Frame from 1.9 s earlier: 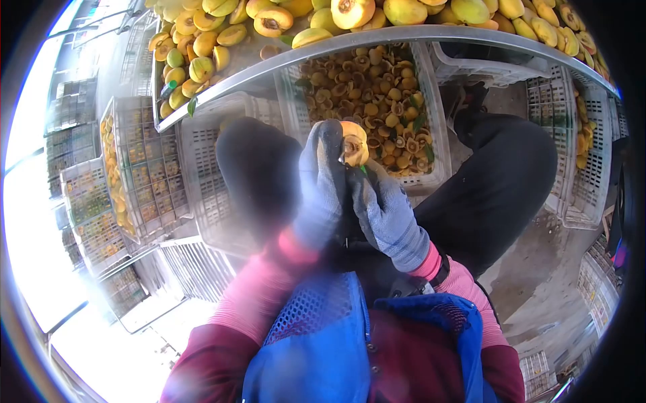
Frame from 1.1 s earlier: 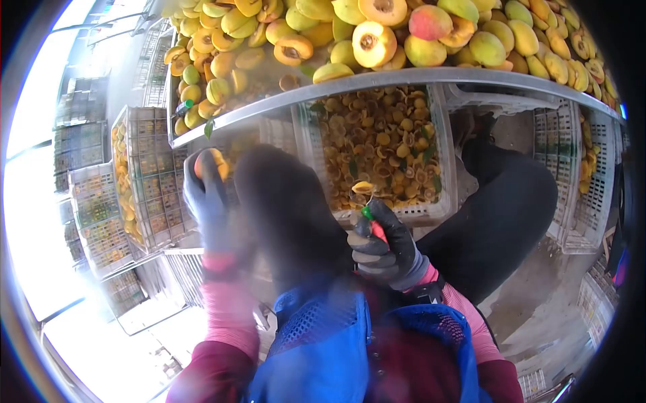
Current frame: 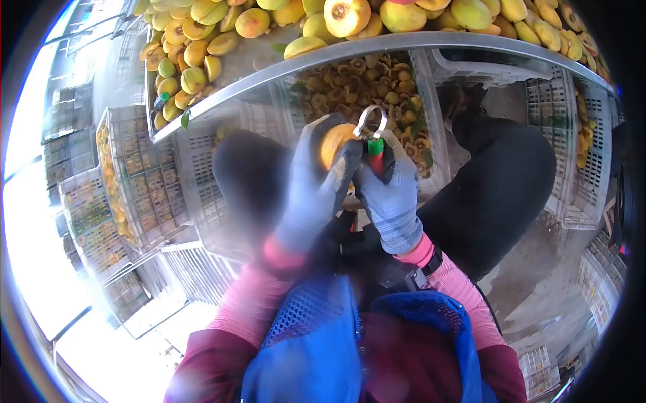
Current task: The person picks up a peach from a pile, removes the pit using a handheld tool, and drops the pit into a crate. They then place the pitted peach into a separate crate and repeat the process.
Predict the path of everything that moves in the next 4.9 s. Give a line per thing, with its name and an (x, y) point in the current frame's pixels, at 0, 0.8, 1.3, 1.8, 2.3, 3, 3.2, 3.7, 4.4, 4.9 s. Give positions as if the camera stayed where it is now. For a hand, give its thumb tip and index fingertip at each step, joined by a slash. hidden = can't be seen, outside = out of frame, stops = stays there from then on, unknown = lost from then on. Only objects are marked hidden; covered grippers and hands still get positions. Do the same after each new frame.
pitting tool with red and green handle: (374, 147) (353, 186) (350, 207) (357, 196) (341, 182) (344, 161) (334, 175) (338, 202) (331, 209) (374, 204)
yellow peach half: (339, 146) (334, 163) (339, 167) (293, 169) hidden hidden hidden hidden hidden hidden
yellow peach half: (305, 47) (305, 47) (305, 47) (305, 47) (305, 47) (308, 139) (322, 149) (338, 165) (325, 175) (318, 192)
peach pit: hidden (337, 170) (344, 168) (350, 167) hidden hidden hidden hidden hidden hidden
peach pit: hidden hidden hidden hidden hidden (305, 140) (322, 155) (334, 173) (355, 176) (367, 177)
left hand: (344, 144)/(339, 127) (319, 152)/(326, 137) (346, 159)/(348, 146) (301, 174)/(280, 149) (274, 62)/(255, 43) (294, 114)/(303, 117) (300, 139)/(303, 125) (321, 156)/(322, 137) (313, 167)/(309, 150) (315, 194)/(298, 162)
right hand: (354, 160)/(359, 142) (346, 199)/(346, 180) (360, 187)/(343, 228) (369, 177)/(358, 215) (348, 164)/(337, 196) (345, 163)/(334, 163) (325, 187)/(326, 165) (337, 198)/(324, 214) (335, 190)/(332, 225) (355, 182)/(344, 208)

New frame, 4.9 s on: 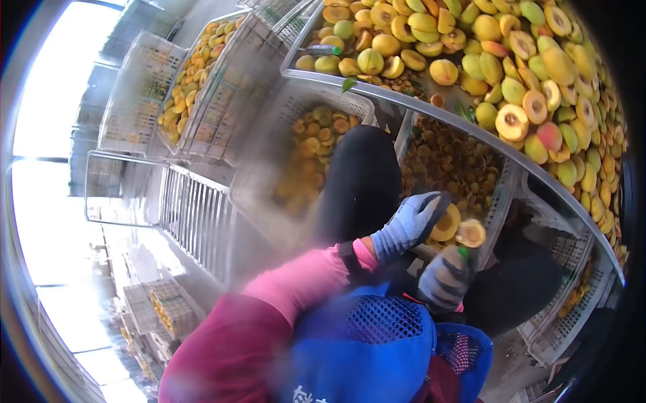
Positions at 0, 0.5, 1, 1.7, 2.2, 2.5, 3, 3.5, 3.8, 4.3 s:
pitting tool with red and green handle: (463, 253) (437, 222) (502, 199) (485, 142) (483, 140) (467, 119) (490, 112) (510, 94) (500, 119) (452, 197)
yellow peach half: (440, 71) (440, 71) (479, 176) (464, 136) (460, 135) (439, 127) (456, 98) (451, 121) (430, 126) (438, 176)
yellow peach half: (449, 75) (449, 75) (487, 175) (472, 139) (471, 139) (452, 131) (470, 101) (479, 95) (458, 92) (458, 92)
left hand: (442, 222)/(448, 194) (427, 93)/(409, 67) (485, 181)/(489, 145) (454, 136)/(451, 111) (449, 135)/(445, 105) (448, 132)/(428, 101) (442, 62)/(454, 83) (460, 94)/(462, 91) (433, 102)/(439, 102) (431, 137)/(455, 152)
right hand: (455, 231)/(446, 244) (446, 218)/(430, 229) (496, 199)/(492, 188) (464, 148)/(477, 121) (473, 144)/(474, 135) (448, 134)/(455, 105) (483, 106)/(480, 102) (494, 92)/(493, 85) (480, 122)/(486, 115) (442, 201)/(452, 203)

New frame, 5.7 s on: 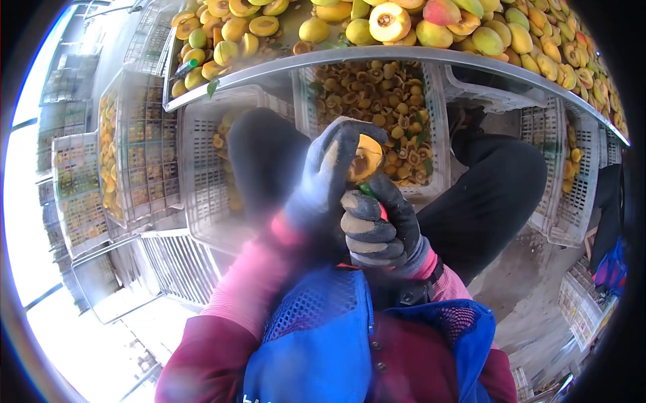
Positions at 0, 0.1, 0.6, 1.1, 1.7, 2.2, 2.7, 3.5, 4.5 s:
pitting tool with red and green handle: (366, 190) (366, 192) (363, 173) (383, 140) (393, 148) (394, 175) (391, 176) (386, 177) (380, 193)
yellow peach half: (314, 30) (314, 30) (314, 30) (314, 26) (381, 121) (389, 143) (384, 142) (378, 150) (383, 164)
left hand: (355, 132)/(375, 135) (332, 127)/(364, 133) (200, 144)/(191, 138) (322, 30)/(313, 8) (369, 103)/(375, 104) (379, 132)/(383, 123) (394, 139)/(387, 124) (370, 138)/(373, 130) (385, 142)/(393, 149)
right hand: (376, 171)/(377, 211) (383, 174)/(386, 215) (366, 165)/(348, 176) (384, 139)/(370, 144) (386, 158)/(392, 149) (383, 191)/(391, 161) (376, 200)/(378, 178) (375, 188)/(381, 170) (388, 179)/(388, 217)

